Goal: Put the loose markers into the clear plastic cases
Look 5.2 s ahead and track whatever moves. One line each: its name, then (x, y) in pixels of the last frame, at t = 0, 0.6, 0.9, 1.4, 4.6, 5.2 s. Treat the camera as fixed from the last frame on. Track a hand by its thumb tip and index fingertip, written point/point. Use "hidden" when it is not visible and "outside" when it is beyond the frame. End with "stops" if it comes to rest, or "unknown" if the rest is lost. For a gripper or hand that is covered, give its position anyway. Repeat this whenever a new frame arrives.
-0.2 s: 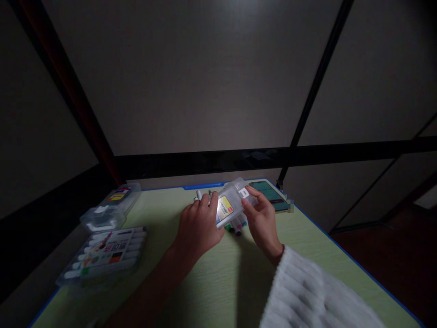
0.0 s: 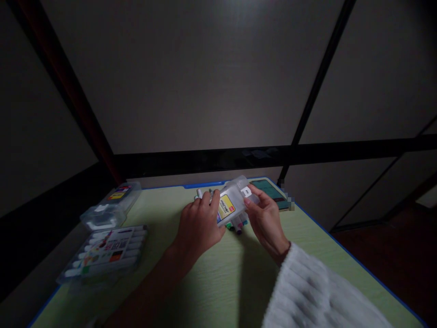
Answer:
clear plastic case with yellow label: (225, 206) (220, 198) (219, 201) (214, 206) (183, 224) (181, 223)
left hand: (219, 222)/(218, 192) (216, 216)/(213, 187) (214, 219)/(213, 188) (202, 219)/(213, 193) (172, 208)/(183, 198) unknown
right hand: (245, 199)/(246, 187) (243, 201)/(249, 190) (249, 195)/(250, 179) (239, 197)/(239, 186) (188, 277)/(193, 255) (187, 280)/(189, 255)

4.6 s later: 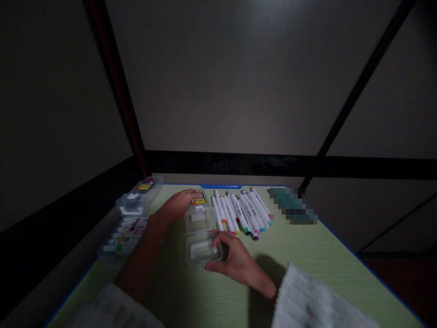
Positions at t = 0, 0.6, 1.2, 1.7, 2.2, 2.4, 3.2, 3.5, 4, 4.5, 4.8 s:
clear plastic case with yellow label: (200, 220) (200, 218) (199, 215) (199, 215) (199, 215) (199, 215) (199, 210) (198, 208) stops
right hand: (206, 269)/(212, 249) (205, 272)/(208, 249) (222, 273)/(213, 253) (220, 277)/(211, 252) (219, 272)/(210, 250) (219, 272)/(210, 249) (219, 270)/(211, 241) (215, 268)/(209, 239) (214, 262)/(210, 236) (224, 246)/(222, 242) (220, 249)/(216, 234)

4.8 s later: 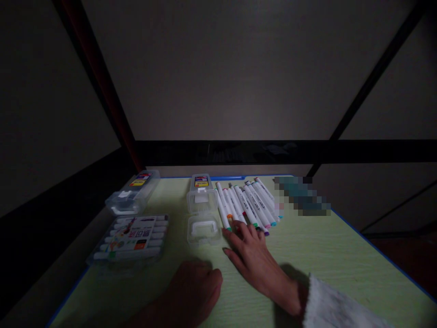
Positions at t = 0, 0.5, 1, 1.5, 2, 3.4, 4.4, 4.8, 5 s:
white marker with teal-green cap: (223, 212) (223, 214) (223, 216) (224, 220) (225, 220) (227, 229) (228, 233) stops
left hand: (213, 278)/(212, 290) (214, 279)/(212, 290) (214, 280)/(212, 290) (215, 279)/(212, 290) (214, 279)/(213, 290) (216, 278)/(214, 289) (213, 278)/(230, 262) stops
right hand: (227, 249)/(221, 232) (226, 249)/(221, 231) (229, 249)/(222, 236) (229, 254)/(228, 253) (232, 250)/(229, 252) (232, 251)/(219, 244) (230, 255)/(217, 239) (231, 255)/(219, 241) (233, 256)/(220, 241)

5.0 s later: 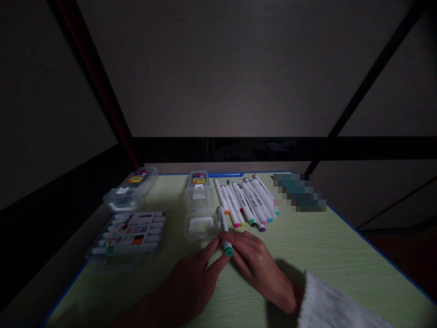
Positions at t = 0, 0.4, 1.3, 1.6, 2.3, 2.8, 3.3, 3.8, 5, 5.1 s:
white marker with teal-green cap: (225, 231) (226, 232) (228, 239) (227, 238) (222, 233) (221, 229) (219, 224) (218, 220) (213, 212) (213, 211)
left hand: (211, 270)/(227, 255) (210, 272)/(229, 257) (213, 281)/(232, 269) (213, 280)/(232, 268) (206, 276)/(229, 262) (208, 274)/(228, 258) (210, 270)/(226, 253) (209, 266)/(223, 247) (209, 261)/(223, 241) (209, 261)/(221, 244)
right hand: (228, 251)/(216, 237) (231, 252)/(218, 237) (237, 267)/(220, 245) (237, 267)/(220, 245) (232, 261)/(215, 242) (229, 255)/(215, 238) (227, 247)/(215, 228) (224, 242)/(213, 223) (218, 227)/(208, 215) (217, 226)/(208, 214)

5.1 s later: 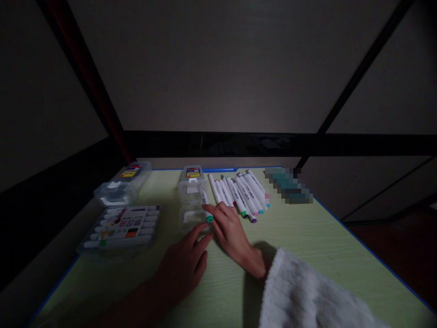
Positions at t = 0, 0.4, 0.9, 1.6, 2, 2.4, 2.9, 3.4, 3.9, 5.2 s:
white marker with teal-green cap: (206, 204) (205, 203) (204, 202) (203, 200) (202, 197) (203, 196) (203, 195) (203, 195) (201, 192) (200, 189)
left hand: (201, 251)/(214, 235) (202, 252)/(212, 239) (201, 252)/(210, 244) (201, 252)/(209, 246) stops
right hand: (210, 218)/(201, 207) (209, 216)/(200, 206) (208, 216)/(199, 204) (207, 212)/(198, 201) (206, 210)/(198, 199) (206, 210)/(198, 198) (209, 210)/(199, 198) (208, 210)/(200, 196) (207, 209)/(200, 198) (209, 210)/(197, 200)

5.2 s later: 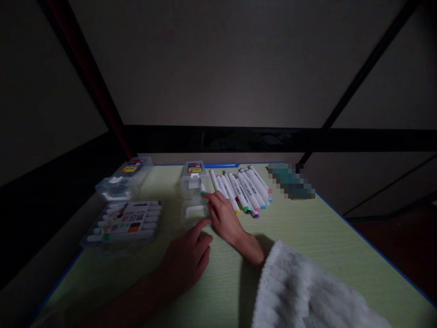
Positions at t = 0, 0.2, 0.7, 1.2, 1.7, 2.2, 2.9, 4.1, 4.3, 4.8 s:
left hand: (204, 247)/(211, 243) (204, 247)/(211, 243) (203, 247)/(210, 243) (203, 247)/(209, 244) (202, 245)/(210, 240) (197, 240)/(202, 241) (199, 244)/(204, 246) stops
right hand: (211, 205)/(199, 195) (211, 205)/(201, 196) (211, 203)/(204, 199) (210, 208)/(203, 206) (233, 200)/(227, 200) (259, 192)/(255, 192) (237, 204)/(237, 202) (237, 203)/(238, 201) (237, 201)/(238, 201) (237, 200)/(236, 198)

